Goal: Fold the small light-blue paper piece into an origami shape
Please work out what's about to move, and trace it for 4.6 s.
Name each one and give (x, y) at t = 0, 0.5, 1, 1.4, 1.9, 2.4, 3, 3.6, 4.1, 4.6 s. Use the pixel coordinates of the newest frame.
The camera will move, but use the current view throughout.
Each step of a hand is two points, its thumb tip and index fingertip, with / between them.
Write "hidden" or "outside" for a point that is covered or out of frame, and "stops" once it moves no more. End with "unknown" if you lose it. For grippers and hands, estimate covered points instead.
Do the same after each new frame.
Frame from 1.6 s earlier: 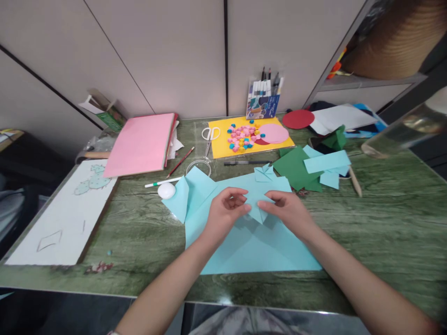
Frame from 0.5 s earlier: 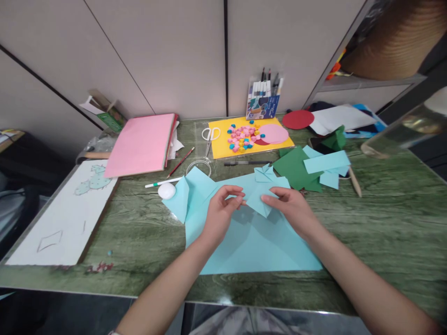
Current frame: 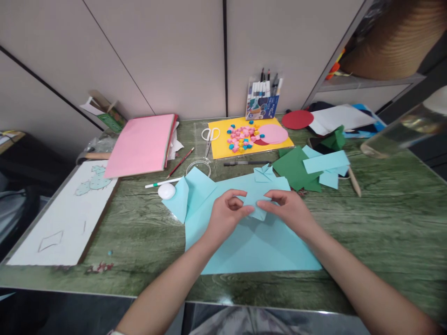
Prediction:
small folded light-blue paper piece: (256, 203) (255, 202) (251, 200) (250, 205) (250, 204) (254, 205) (261, 213) (254, 209) (248, 208) (249, 207)
left hand: (256, 208)/(247, 198) (253, 205)/(246, 197) (249, 200)/(242, 193) (253, 205)/(248, 197) (258, 208)/(255, 204) (253, 205)/(256, 202) (259, 214)/(257, 201) (252, 207)/(250, 195) (244, 204)/(247, 195) (245, 202)/(250, 194)
right hand: (257, 203)/(265, 208) (262, 200)/(262, 206) (263, 196)/(261, 196) (256, 207)/(252, 207) (261, 205)/(257, 208) (256, 204)/(256, 193) (258, 202)/(267, 210) (264, 192)/(255, 200) (254, 214)/(251, 201) (256, 210)/(253, 202)

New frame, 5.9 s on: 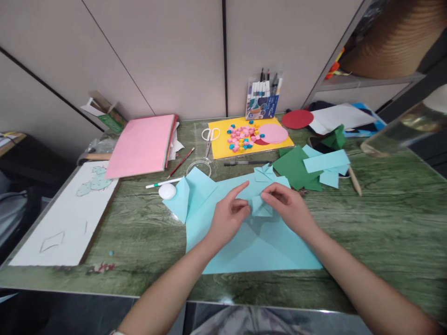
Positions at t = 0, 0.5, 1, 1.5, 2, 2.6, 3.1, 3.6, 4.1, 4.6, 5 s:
left hand: (251, 208)/(250, 185) (259, 211)/(256, 199) (257, 207)/(255, 199) (259, 209)/(255, 201) (258, 210)/(255, 201) (259, 210)/(256, 202) (259, 210)/(255, 202) (260, 209)/(255, 201) (256, 207)/(253, 201) (255, 206)/(250, 197) (254, 206)/(249, 199)
right hand: (262, 195)/(264, 199) (261, 199)/(262, 200) (257, 201)/(262, 205) (263, 196)/(265, 203) (259, 200)/(262, 205) (261, 198)/(266, 205) (259, 201)/(268, 208) (259, 202)/(272, 209) (258, 202)/(271, 209) (255, 205)/(257, 210) (254, 209)/(253, 211)

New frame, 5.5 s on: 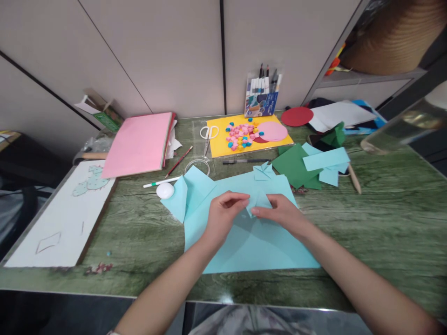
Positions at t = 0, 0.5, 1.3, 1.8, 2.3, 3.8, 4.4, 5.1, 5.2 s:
left hand: (248, 202)/(250, 199) (252, 205)/(253, 194) (250, 203)/(250, 192) (251, 203)/(247, 188) (254, 206)/(249, 194) (248, 200)/(245, 198) (250, 201)/(244, 196) (245, 197)/(240, 192) (244, 197)/(240, 192)

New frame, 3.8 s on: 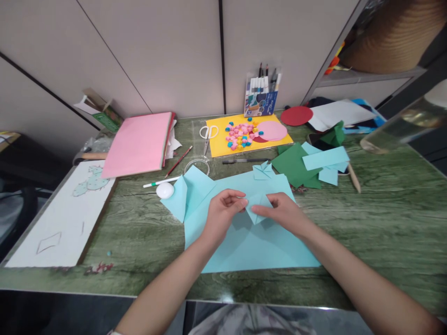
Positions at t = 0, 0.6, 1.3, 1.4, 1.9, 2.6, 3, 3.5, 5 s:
small folded light-blue paper piece: (257, 207) (255, 199) (253, 197) (253, 197) (253, 197) (258, 202) (256, 198) (256, 195) (253, 199)
right hand: (252, 208)/(259, 216) (252, 211)/(257, 217) (251, 206)/(254, 215) (250, 207)/(255, 216) (251, 207)/(255, 213) (255, 202)/(260, 211) (252, 206)/(258, 213) (250, 208)/(255, 218) (253, 212)/(250, 197)

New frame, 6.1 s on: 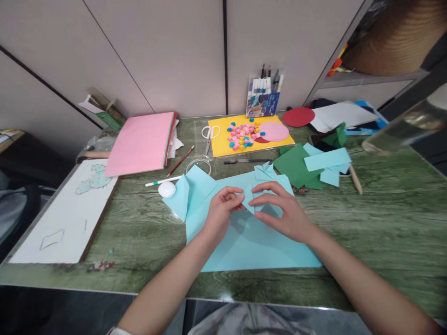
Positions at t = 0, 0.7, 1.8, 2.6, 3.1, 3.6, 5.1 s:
small folded light-blue paper piece: (253, 198) (252, 199) (256, 206) (256, 204) (246, 211) (250, 207) (256, 205)
left hand: (245, 195)/(243, 193) (243, 193)/(245, 188) (254, 204)/(251, 195) (247, 204)/(252, 195) (248, 194)/(245, 197) (250, 200)/(249, 191) (255, 203)/(253, 198)
right hand: (256, 212)/(251, 206) (252, 214)/(248, 201) (260, 196)/(263, 199) (258, 196)/(268, 202) (256, 206)/(251, 191) (260, 207)/(254, 210) (256, 199)/(259, 201)

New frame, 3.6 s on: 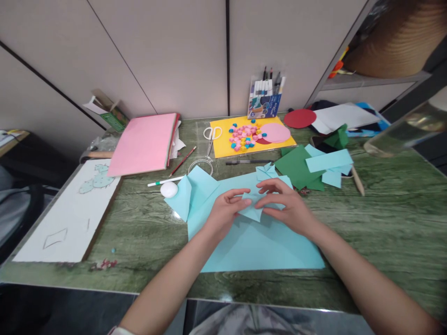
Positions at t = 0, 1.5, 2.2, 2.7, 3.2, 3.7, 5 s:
small folded light-blue paper piece: (251, 207) (258, 206) (259, 207) (258, 206) (260, 207) (261, 208) (264, 212)
right hand: (262, 208)/(256, 210) (258, 199)/(260, 202) (261, 196)/(263, 200) (255, 203)/(262, 209) (262, 196)/(265, 199) (263, 195)/(261, 199) (266, 195)/(273, 206)

